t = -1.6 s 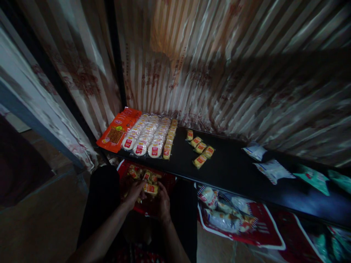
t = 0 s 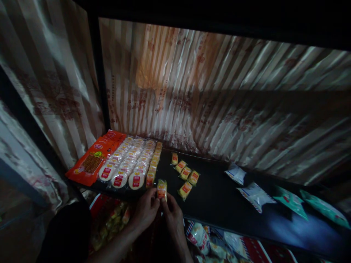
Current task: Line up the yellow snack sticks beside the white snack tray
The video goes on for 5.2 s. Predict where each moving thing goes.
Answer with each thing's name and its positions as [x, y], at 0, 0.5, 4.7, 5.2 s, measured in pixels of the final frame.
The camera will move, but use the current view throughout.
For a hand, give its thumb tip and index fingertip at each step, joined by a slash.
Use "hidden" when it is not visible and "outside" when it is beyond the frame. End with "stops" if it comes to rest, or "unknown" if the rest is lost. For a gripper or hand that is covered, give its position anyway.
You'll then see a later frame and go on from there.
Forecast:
yellow snack packet with red label: [162, 190] [168, 165] [164, 149] [164, 149]
left hand: [158, 199]/[160, 191] [168, 172]/[165, 165] [185, 168]/[186, 168] unknown
right hand: [162, 198]/[162, 192] [170, 170]/[168, 168] [184, 168]/[184, 163] [177, 179]/[173, 169]

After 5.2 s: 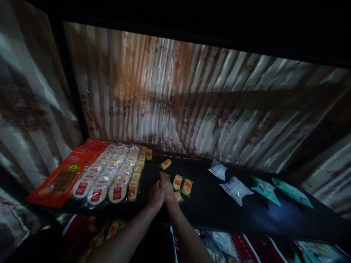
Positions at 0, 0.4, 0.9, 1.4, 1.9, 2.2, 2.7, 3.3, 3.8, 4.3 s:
yellow snack packet with red label: hidden [154, 188] [151, 200] [146, 210] [143, 218] [139, 217] [138, 223] [141, 222] [147, 223] [147, 205]

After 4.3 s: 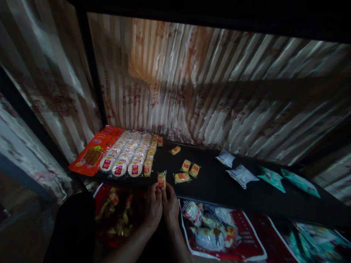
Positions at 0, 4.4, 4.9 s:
yellow snack packet with red label: [161, 180] [160, 147] [160, 147]
left hand: [159, 189]/[161, 185] [174, 155]/[175, 149] [178, 169]/[180, 167]

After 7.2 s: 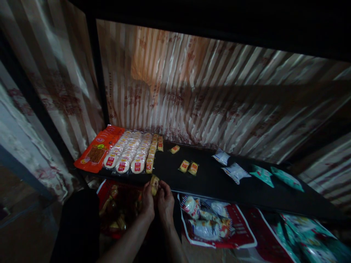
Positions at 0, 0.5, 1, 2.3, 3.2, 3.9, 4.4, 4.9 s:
yellow snack packet with red label: [155, 184] [155, 186] [157, 184] [160, 182] [163, 180] [163, 178] [165, 179] [164, 182]
right hand: [162, 189]/[160, 182] [162, 191]/[159, 184] [162, 188]/[162, 183] [162, 187]/[163, 184] [167, 186]/[166, 182] [166, 185]/[167, 180] [165, 184]/[177, 179] [163, 186]/[175, 177]

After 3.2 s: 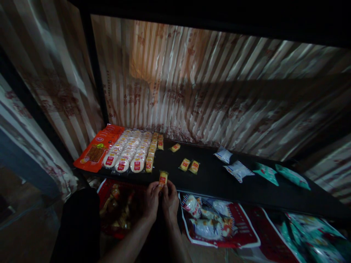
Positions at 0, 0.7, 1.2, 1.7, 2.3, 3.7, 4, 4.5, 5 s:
yellow snack packet with red label: [163, 179] [163, 177] [165, 178] [164, 181] [163, 182] [166, 176] [164, 174] [165, 168] [165, 164]
left hand: [160, 185]/[160, 184] [161, 182]/[161, 181] [160, 184]/[159, 179] [157, 184]/[159, 177] [157, 176]/[155, 171] [160, 182]/[163, 176] [160, 181]/[163, 175] [161, 175]/[163, 170] [162, 173]/[164, 166]
right hand: [166, 185]/[166, 181] [166, 184]/[167, 179] [165, 183]/[178, 177] [163, 185]/[175, 176] [165, 186]/[168, 182] [167, 183]/[167, 181] [167, 181]/[166, 179] [167, 174]/[167, 174] [167, 169]/[167, 171]

